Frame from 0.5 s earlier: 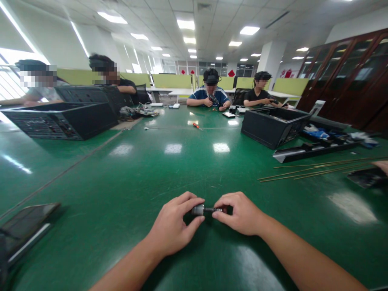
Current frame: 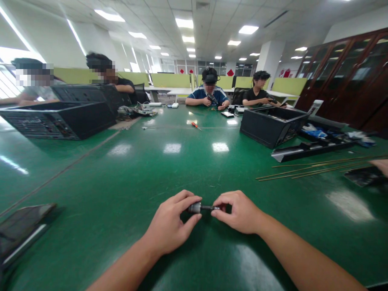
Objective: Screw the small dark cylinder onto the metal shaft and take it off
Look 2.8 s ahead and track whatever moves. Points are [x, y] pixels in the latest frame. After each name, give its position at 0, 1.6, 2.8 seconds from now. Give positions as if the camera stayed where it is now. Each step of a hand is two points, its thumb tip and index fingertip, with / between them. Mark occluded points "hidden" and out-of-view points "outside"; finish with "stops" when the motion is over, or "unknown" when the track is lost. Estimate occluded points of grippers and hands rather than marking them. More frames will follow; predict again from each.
thin metal shaft: [213, 208] [213, 203] [222, 204]

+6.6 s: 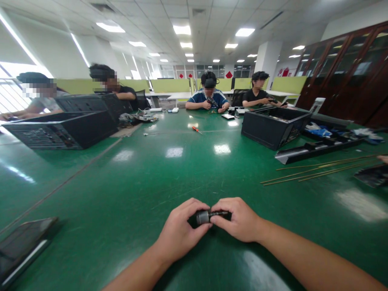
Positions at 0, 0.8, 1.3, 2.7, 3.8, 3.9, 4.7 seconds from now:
left hand: [208, 222]/[210, 213] [209, 223]/[210, 213] [208, 223]/[209, 213] [206, 220]/[207, 210] [205, 218]/[205, 207] stops
right hand: [212, 221]/[210, 219] [214, 221]/[211, 219] [215, 220]/[212, 219] [216, 217]/[213, 216] [220, 214]/[217, 213] [220, 214]/[217, 212] [220, 211]/[218, 209]

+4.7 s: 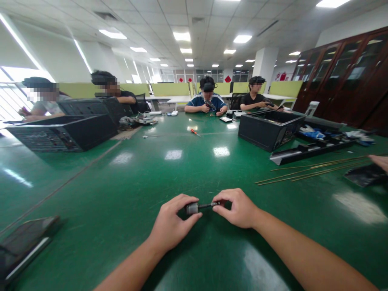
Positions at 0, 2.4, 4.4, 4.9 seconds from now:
small dark cylinder with silver end: [190, 209] [76, 231] hidden [196, 204]
thin metal shaft: [213, 205] [205, 216] hidden [208, 200]
left hand: [199, 214]/[199, 204] [141, 223]/[141, 206] unknown
right hand: [214, 209]/[212, 207] [205, 220]/[199, 223] [211, 234]/[198, 209] [216, 217]/[210, 189]

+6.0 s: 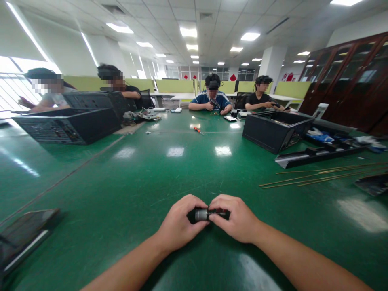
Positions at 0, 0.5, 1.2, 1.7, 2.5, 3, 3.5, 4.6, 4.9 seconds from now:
left hand: [206, 220]/[207, 211] [205, 219]/[206, 210] [204, 220]/[206, 210] [205, 220]/[206, 210] [205, 220]/[206, 210] [205, 218]/[205, 209] [205, 218]/[205, 209] [202, 215]/[202, 206] [202, 215]/[202, 206]

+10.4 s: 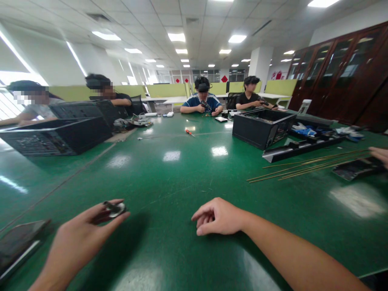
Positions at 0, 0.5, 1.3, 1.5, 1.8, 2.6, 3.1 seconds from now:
small dark cylinder with silver end: [113, 210] [185, 211] [187, 213] stops
thin metal shaft: hidden [197, 206] [204, 209] stops
left hand: [129, 210]/[123, 205] [189, 215]/[195, 204] [193, 217]/[195, 208] stops
right hand: [197, 239]/[191, 224] [201, 219]/[199, 198] [198, 216]/[195, 213] stops

